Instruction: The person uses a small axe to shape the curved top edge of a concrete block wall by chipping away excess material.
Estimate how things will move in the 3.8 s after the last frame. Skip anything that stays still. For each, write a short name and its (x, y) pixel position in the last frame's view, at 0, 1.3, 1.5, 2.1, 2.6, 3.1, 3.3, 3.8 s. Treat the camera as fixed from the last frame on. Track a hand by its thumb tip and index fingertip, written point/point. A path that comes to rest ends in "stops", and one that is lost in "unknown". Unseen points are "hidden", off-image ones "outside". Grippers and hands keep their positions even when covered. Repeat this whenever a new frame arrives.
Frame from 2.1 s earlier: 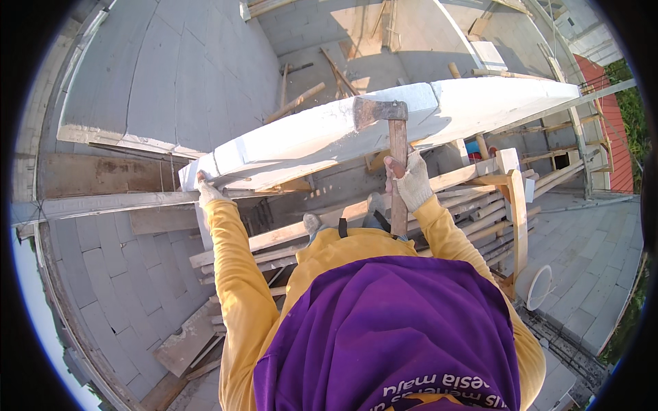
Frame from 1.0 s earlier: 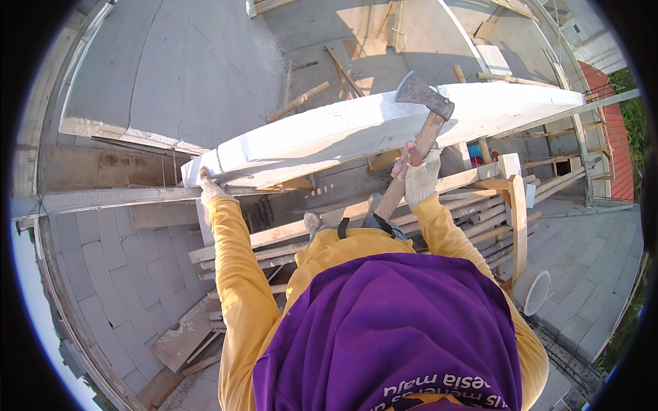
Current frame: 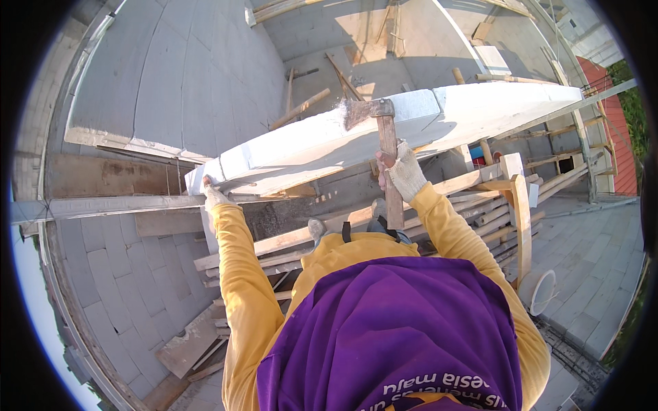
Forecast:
small axe with wooden handle: (389, 142) (387, 141) (416, 140) (383, 164) (378, 170) (379, 173) (397, 175) (368, 182)
right hand: (382, 150)/(388, 150) (381, 145)/(388, 146) (400, 142)/(403, 145) (380, 170)/(385, 172) (367, 182)/(374, 181) (368, 186)/(375, 185) (374, 184)/(381, 184) (359, 193)/(365, 190)

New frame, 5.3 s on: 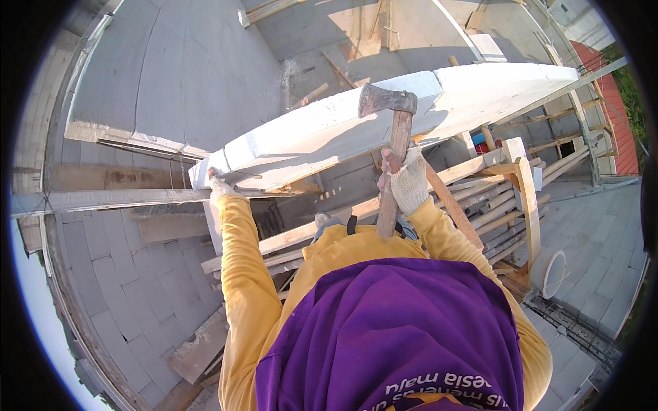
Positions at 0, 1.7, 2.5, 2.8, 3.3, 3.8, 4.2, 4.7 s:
small axe with wooden handle: (399, 140) (408, 114) (407, 133) (401, 138) (409, 123) (387, 122) (387, 126) (382, 140)
right hand: (384, 151)/(389, 156) (386, 123)/(392, 126) (383, 145)/(387, 151) (384, 148)/(389, 152) (393, 129)/(395, 132) (384, 127)/(388, 130) (384, 133)/(388, 133) (377, 150)/(383, 150)

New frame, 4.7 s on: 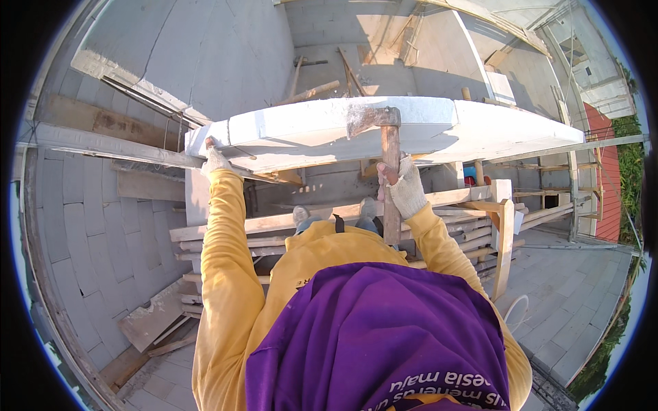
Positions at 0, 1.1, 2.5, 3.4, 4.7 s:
small axe with wooden handle: (391, 152) (407, 166) (387, 142) (390, 134) (388, 158)
right hand: (384, 161)/(388, 161) (383, 173)/(386, 176) (385, 146)/(389, 147) (384, 142)/(388, 146) (376, 169)/(381, 174)

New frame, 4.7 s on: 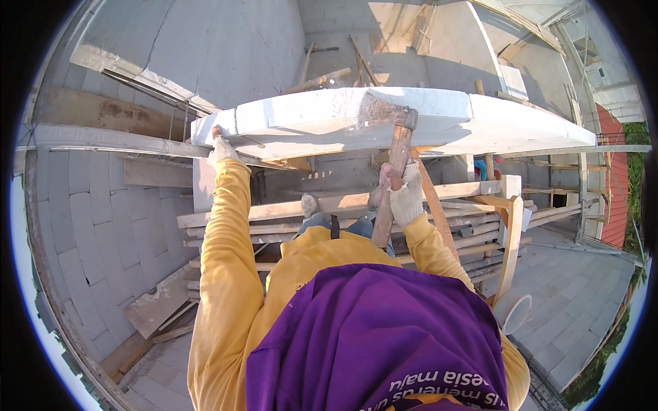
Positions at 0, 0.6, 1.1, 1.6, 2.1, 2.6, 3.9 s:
small axe with wooden handle: (400, 152) (425, 143) (412, 128) (398, 126) (402, 127) (411, 130) (396, 161)
right hand: (388, 164)/(392, 169) (403, 150)/(404, 154) (404, 132)/(407, 134) (390, 134)/(394, 135) (395, 137)/(397, 139) (402, 137)/(403, 141) (380, 168)/(380, 171)

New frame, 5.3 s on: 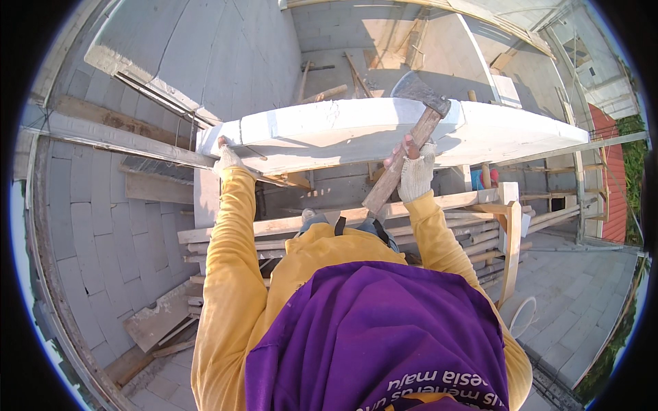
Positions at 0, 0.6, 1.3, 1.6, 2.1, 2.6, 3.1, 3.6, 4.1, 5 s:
small axe with wooden handle: (418, 135) (383, 141) (414, 135) (396, 137) (408, 123) (430, 123) (431, 150) (395, 152) (426, 151) (484, 151)
right hand: (403, 138)/(403, 142) (382, 144)/(385, 151) (395, 141)/(395, 148) (387, 145)/(389, 149) (394, 127)/(393, 134) (419, 125)/(417, 130) (421, 157)/(423, 157) (388, 163)/(395, 165) (415, 159)/(420, 162) (465, 149)/(465, 154)

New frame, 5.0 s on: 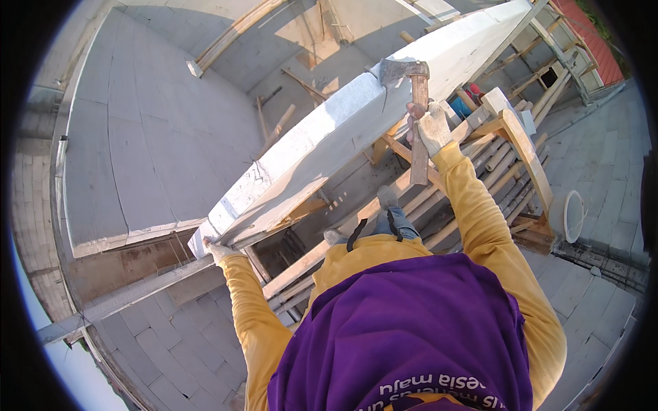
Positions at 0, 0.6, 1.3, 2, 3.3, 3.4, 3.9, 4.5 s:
small axe with wooden handle: (419, 102) (421, 93) (370, 123) (358, 138) (390, 123) (391, 122) (391, 122) (364, 141)
left hand: (201, 238)/(214, 238) (202, 239)/(215, 240) (203, 242)/(219, 241) (211, 236)/(220, 252) (331, 194)/(314, 198) (331, 201)/(317, 207) (232, 247)/(222, 249) (219, 197)/(218, 206)
right hand: (399, 114)/(404, 117) (406, 104)/(408, 104) (359, 135)/(367, 136) (356, 146)/(354, 143) (416, 147)/(401, 150) (418, 151)/(404, 154) (410, 159)/(412, 156) (350, 195)/(365, 176)

